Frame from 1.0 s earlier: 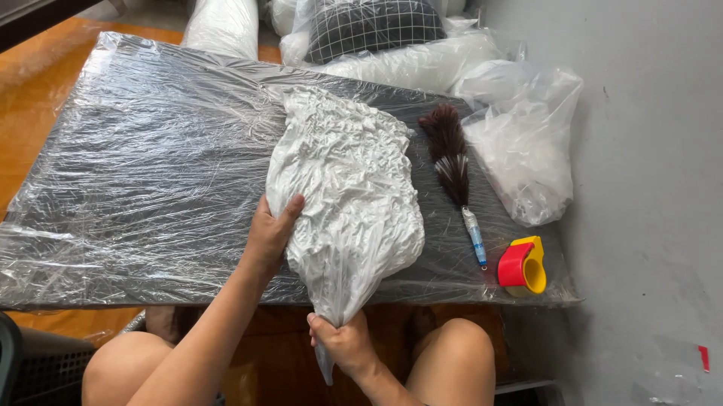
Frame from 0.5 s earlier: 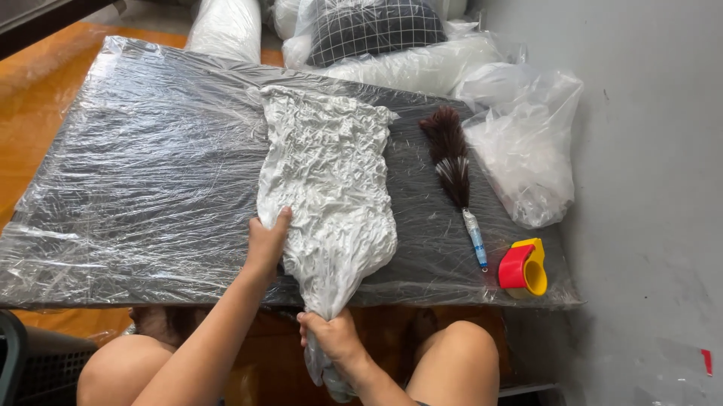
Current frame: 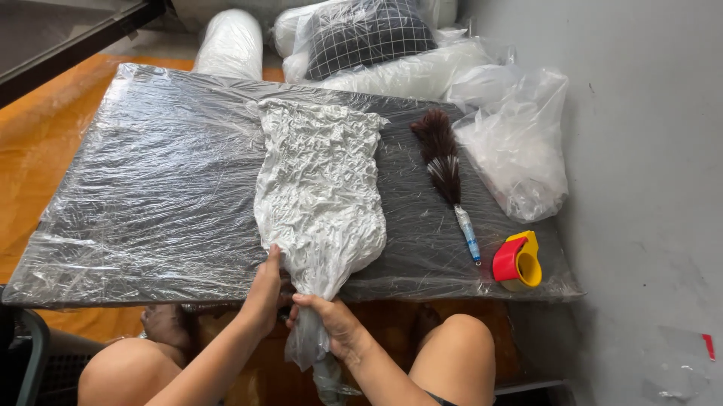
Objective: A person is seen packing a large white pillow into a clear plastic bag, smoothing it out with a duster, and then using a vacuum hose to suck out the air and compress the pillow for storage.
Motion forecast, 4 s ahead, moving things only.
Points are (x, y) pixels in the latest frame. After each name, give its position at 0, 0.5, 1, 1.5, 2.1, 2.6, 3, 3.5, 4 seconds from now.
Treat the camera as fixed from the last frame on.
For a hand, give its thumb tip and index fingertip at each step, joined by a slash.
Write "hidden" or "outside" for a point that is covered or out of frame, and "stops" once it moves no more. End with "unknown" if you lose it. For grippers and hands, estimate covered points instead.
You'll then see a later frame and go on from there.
white pillow in clear plastic bag: (321, 192) (324, 198) (325, 194) (325, 193) (331, 184) stops
vacuum hose with grey nozzle: (328, 378) (303, 389) (293, 372) (289, 369) (281, 376) (207, 376) (246, 352) (338, 323) (326, 326)
left hand: (275, 246)/(288, 258) (261, 342)/(311, 339) (296, 346)/(276, 325) (305, 363)/(268, 336) outside/(288, 395) (234, 392)/(241, 398) (262, 349)/(273, 362) (360, 322)/(359, 327) (385, 315)/(387, 318)
right hand: (293, 297)/(292, 307) (289, 285)/(283, 292) (293, 260)/(288, 263) (298, 255)/(288, 260) (311, 245)/(316, 251) (317, 266)/(326, 266) (336, 273)/(329, 283) (334, 276)/(333, 281) (333, 277)/(337, 285)

